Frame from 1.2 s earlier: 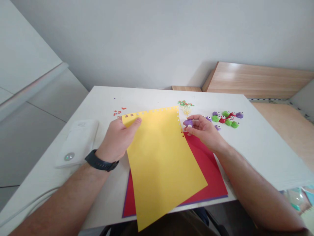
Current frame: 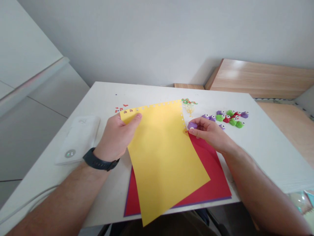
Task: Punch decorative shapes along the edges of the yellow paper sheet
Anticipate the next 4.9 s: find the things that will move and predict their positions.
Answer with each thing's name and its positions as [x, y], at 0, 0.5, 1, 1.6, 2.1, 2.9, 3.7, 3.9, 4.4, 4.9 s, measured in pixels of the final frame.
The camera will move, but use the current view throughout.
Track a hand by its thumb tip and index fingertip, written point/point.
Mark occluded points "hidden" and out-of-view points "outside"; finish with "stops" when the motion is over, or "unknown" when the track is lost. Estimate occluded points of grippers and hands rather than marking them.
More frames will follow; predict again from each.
yellow paper sheet: [162, 156] [161, 151] [160, 149] [160, 150] [160, 149] [161, 148] stops

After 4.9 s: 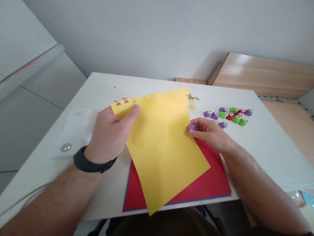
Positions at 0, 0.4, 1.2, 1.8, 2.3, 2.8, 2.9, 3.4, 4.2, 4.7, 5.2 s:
yellow paper sheet: [161, 144] [161, 144] [161, 145] [161, 142] [161, 142] [162, 141] [162, 140] [162, 138] stops
left hand: [141, 107]/[142, 103] [141, 107]/[142, 104] [143, 107]/[142, 102] [142, 107]/[141, 102] [141, 107]/[140, 102] [140, 106]/[140, 100] [141, 106]/[139, 99] [140, 105]/[137, 96] [139, 105]/[137, 97] [139, 105]/[136, 98] [139, 105]/[136, 95]

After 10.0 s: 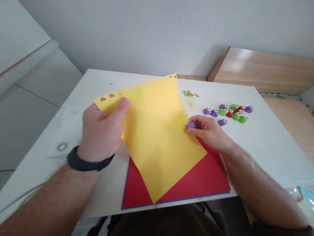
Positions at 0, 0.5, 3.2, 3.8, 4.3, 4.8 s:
yellow paper sheet: [156, 133] [156, 134] [157, 139] [157, 139] [157, 140] [158, 142]
purple craft punch: [191, 126] [191, 125] [216, 108] [230, 137] stops
left hand: [132, 101]/[128, 94] [133, 102]/[130, 94] [131, 102]/[132, 97] [130, 100]/[131, 97] [129, 100]/[133, 96] [130, 101]/[136, 93]
right hand: [186, 131]/[188, 125] [186, 131]/[187, 125] [214, 108]/[215, 102] [227, 138]/[228, 131] [230, 134]/[228, 130] [211, 140]/[210, 131]

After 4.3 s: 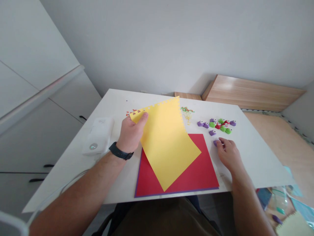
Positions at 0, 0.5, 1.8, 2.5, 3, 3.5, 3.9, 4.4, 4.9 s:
yellow paper sheet: [165, 140] [167, 140] [169, 118] [169, 120] [166, 122] [171, 134] [171, 139] [170, 134] [169, 131]
purple craft punch: [216, 142] [216, 142] [216, 142] [216, 142] [216, 142] [216, 142] [216, 142] [216, 143] [202, 134]
left hand: [150, 114]/[150, 111] [152, 114]/[154, 110] [159, 120]/[160, 114] [160, 120]/[160, 114] [159, 119]/[158, 113] [164, 127]/[165, 123] [166, 132]/[167, 131] [165, 130]/[166, 127] [162, 125]/[163, 122]
right hand: [218, 141]/[218, 139] [203, 144]/[203, 138] [197, 134]/[197, 133] [195, 140]/[195, 139] [213, 136]/[215, 133] [218, 140]/[219, 139] [216, 139]/[218, 138] [216, 142]/[217, 140] [203, 132]/[203, 132]

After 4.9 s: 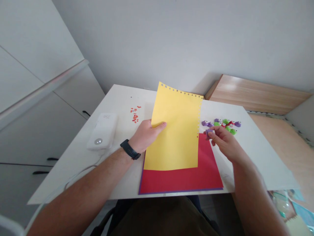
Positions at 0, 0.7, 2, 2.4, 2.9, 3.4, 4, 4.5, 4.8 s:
yellow paper sheet: [175, 129] [170, 121] [170, 118] stops
purple craft punch: [209, 134] [199, 125] [199, 127] stops
left hand: [169, 123]/[169, 120] [165, 118]/[164, 113] [165, 118]/[161, 111] stops
right hand: [210, 132]/[209, 132] [202, 124]/[198, 122] [197, 127]/[195, 125] [198, 127]/[195, 125] [198, 127]/[194, 125] [198, 126]/[195, 125] [197, 128]/[194, 126] stops

